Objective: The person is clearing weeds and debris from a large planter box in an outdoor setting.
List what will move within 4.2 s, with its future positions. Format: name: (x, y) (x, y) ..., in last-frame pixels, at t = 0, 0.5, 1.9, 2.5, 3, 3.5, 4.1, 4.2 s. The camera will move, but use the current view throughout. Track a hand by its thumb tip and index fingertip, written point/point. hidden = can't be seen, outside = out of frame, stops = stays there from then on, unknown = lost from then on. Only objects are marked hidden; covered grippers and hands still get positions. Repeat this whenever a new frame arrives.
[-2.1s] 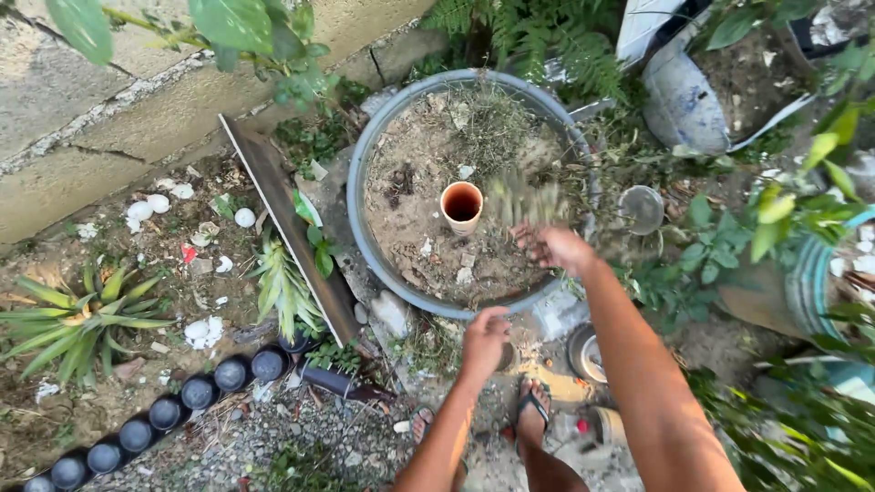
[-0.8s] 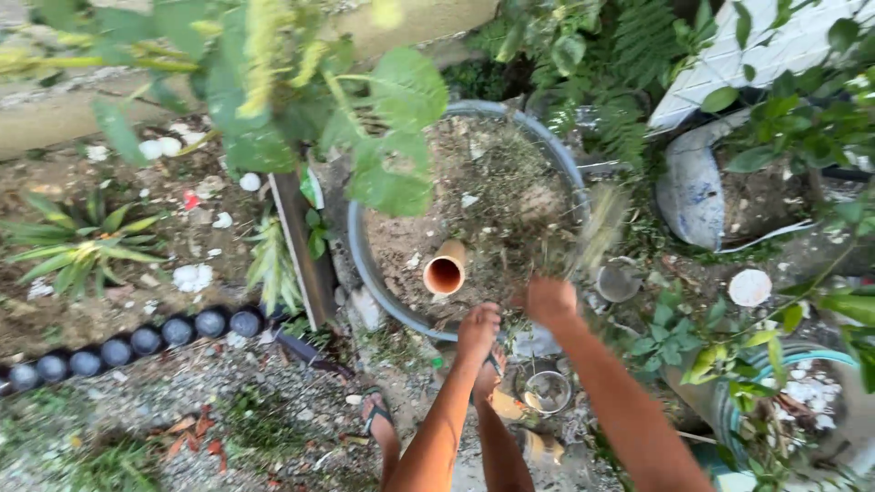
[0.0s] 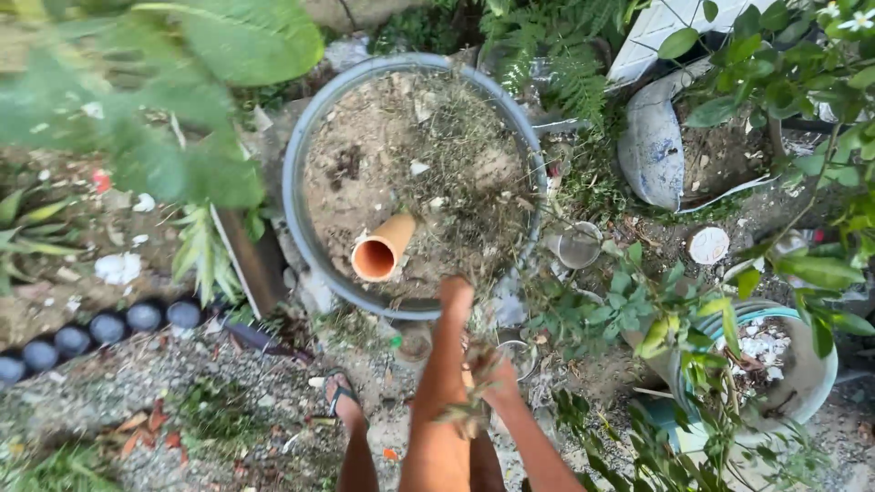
bunch of pulled weeds: (481, 372) (466, 401) (488, 226) (497, 227) (502, 209) (488, 209) (486, 228) (490, 217)
left hand: (453, 274)/(458, 281) (390, 319)/(392, 318) (432, 216)/(420, 218) (429, 196)/(429, 211) (451, 214)/(442, 206) (473, 287)/(477, 268) (357, 352)/(359, 339) (351, 319)/(353, 308)
right hand: (467, 354)/(465, 356) (481, 400)/(469, 390) (477, 241)/(474, 237) (484, 239)/(480, 243) (490, 215)/(485, 216) (466, 222)/(466, 218) (435, 254)/(441, 247) (438, 245)/(444, 230)

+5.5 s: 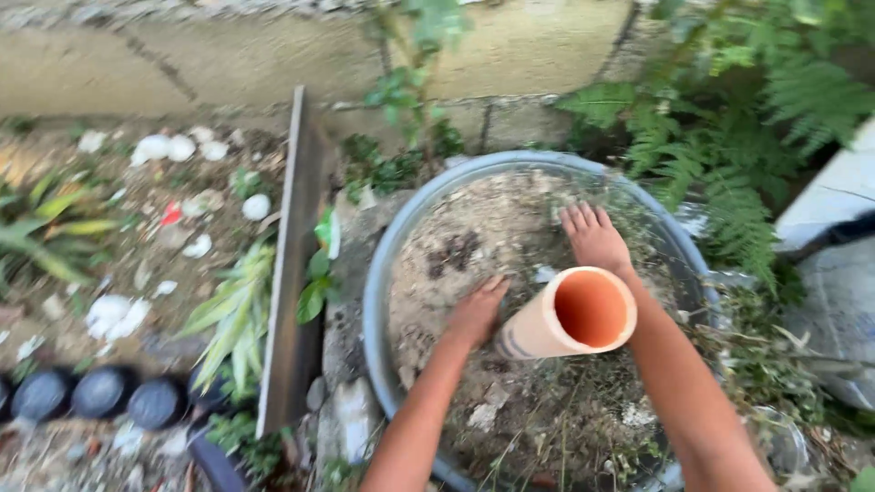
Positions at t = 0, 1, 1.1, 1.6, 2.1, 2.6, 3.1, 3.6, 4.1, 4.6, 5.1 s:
bunch of pulled weeds: (602, 369) (609, 326) (615, 313) (661, 292) (601, 312) (591, 307) (634, 289) (596, 294) (603, 296) (627, 289) (603, 299)
left hand: (490, 315)/(505, 281) (501, 330)/(510, 296) (503, 335)/(506, 304) (499, 323)/(503, 287) (490, 322)/(494, 294) (496, 318)/(500, 291) (493, 319)/(499, 291) (505, 314)/(508, 289) (501, 318)/(505, 292) (499, 323)/(503, 297) (510, 318)/(511, 293)
right hand: (577, 240)/(565, 207) (589, 265)/(591, 273) (583, 267)/(592, 275) (661, 252)/(661, 250) (527, 229)/(523, 205) (538, 234)/(543, 241) (626, 241)/(633, 247) (569, 204)/(569, 195) (613, 220)/(612, 223) (605, 198)/(603, 189) (524, 203)/(523, 187)

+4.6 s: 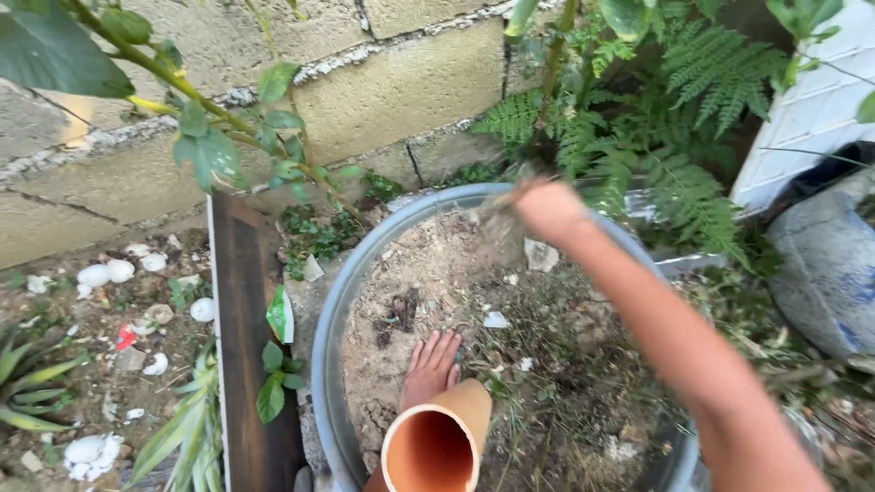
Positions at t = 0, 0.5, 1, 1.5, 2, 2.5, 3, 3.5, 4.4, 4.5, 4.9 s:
bunch of pulled weeds: (561, 314) (563, 321) (562, 319) (594, 359) (590, 361) (585, 358) (589, 352) (585, 350) (652, 343) (629, 344) (604, 342)
left hand: (456, 365)/(456, 336) (461, 362)/(459, 333) (464, 367)/(459, 333) (412, 391)/(406, 367) (518, 490)/(514, 479) outside/(561, 490) outside (529, 479)/(518, 462) (526, 461)/(516, 431) (540, 469)/(532, 438) (587, 486)/(574, 454)
right hand: (533, 211)/(532, 200) (466, 226)/(463, 210) (519, 264)/(520, 258) (577, 329)/(570, 301) (520, 410)/(512, 391) (537, 390)/(508, 366) (529, 374)/(520, 366) (515, 380)/(521, 373) (630, 364)/(647, 356) (597, 381)/(595, 358) (577, 396)/(584, 387)

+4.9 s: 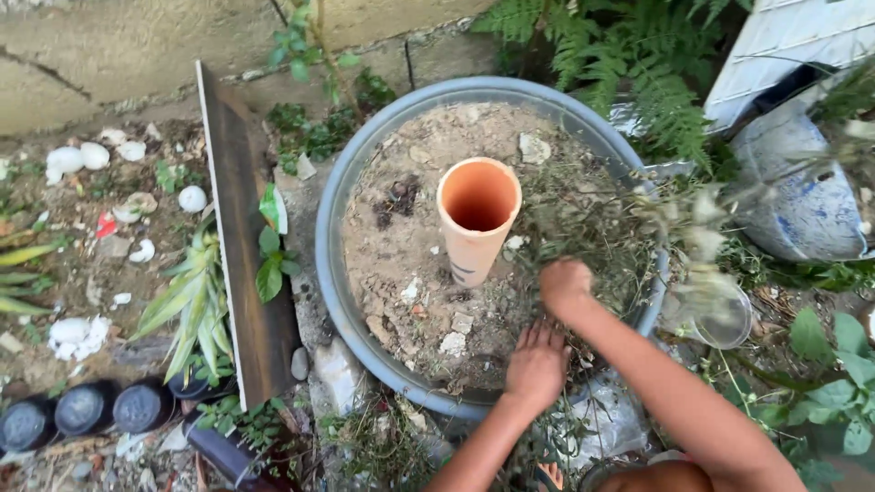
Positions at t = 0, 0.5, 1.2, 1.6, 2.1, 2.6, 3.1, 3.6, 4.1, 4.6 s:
bunch of pulled weeds: (581, 239) (609, 237) (592, 234) (576, 212) (603, 228) (590, 251) (629, 260) (615, 261) (608, 285) (748, 346)
left hand: (564, 348)/(553, 327) (532, 329)/(523, 310) (538, 327)/(533, 304) (529, 329)/(524, 304) (532, 332)/(529, 305) (534, 332)/(532, 303) (537, 329)/(536, 303) (538, 326)/(536, 298) (533, 327)/(532, 300) (531, 322)/(527, 291)
right hand: (555, 287)/(560, 280) (602, 269)/(606, 271) (569, 266)/(549, 254) (542, 239)/(543, 232) (577, 259)/(574, 255) (590, 289)/(577, 270) (643, 297)/(640, 261) (604, 303)/(606, 296) (587, 324)/(587, 322) (702, 361)/(716, 351)

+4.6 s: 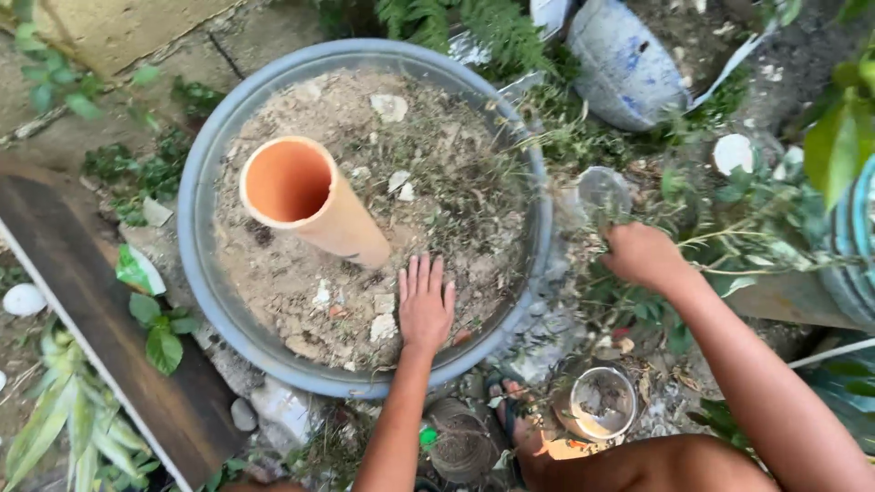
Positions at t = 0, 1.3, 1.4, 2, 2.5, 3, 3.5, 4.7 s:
bunch of pulled weeds: (636, 232) (568, 198) (569, 195) (570, 194) (560, 193) (558, 204) (563, 196) (559, 197)
left hand: (452, 286)/(438, 258) (522, 188)/(499, 165) (522, 189)/(506, 161) (525, 194)/(522, 164) (515, 213)/(517, 200) (473, 216)/(470, 197) (495, 168)/(491, 170) (507, 233)/(508, 247)
right hand: (605, 260)/(614, 247) (551, 231)/(567, 212) (552, 230)/(569, 208) (553, 230)/(570, 210) (558, 228)/(572, 207) (560, 229)/(574, 207) (560, 230)/(575, 204) (556, 231)/(565, 212)

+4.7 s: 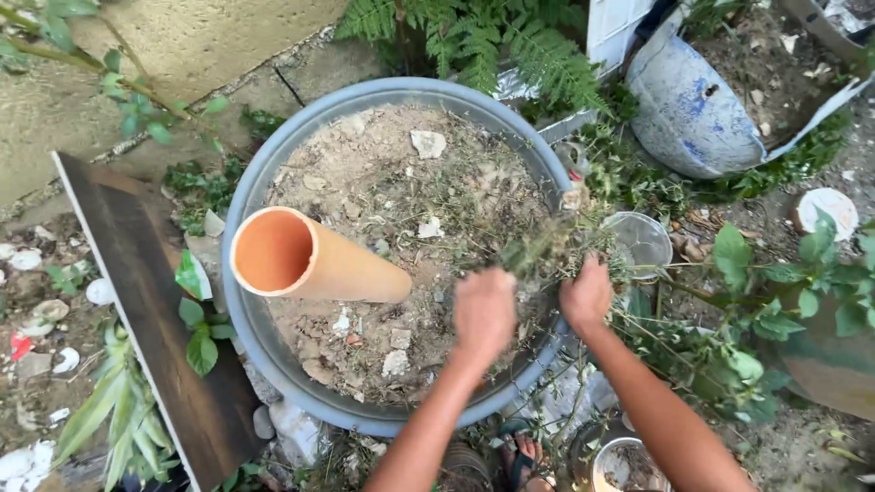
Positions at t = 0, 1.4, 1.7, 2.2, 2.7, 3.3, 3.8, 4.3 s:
bunch of pulled weeds: (571, 246) (576, 249) (571, 287) (554, 385) (547, 450) outside outside outside
left hand: (504, 282)/(505, 296) (483, 284)/(481, 287) (528, 360)/(527, 363) outside/(486, 477) outside outside outside outside
right hand: (569, 279)/(582, 259) (572, 283)/(587, 266) (570, 311)/(586, 292) (532, 448)/(539, 425) outside outside outside outside

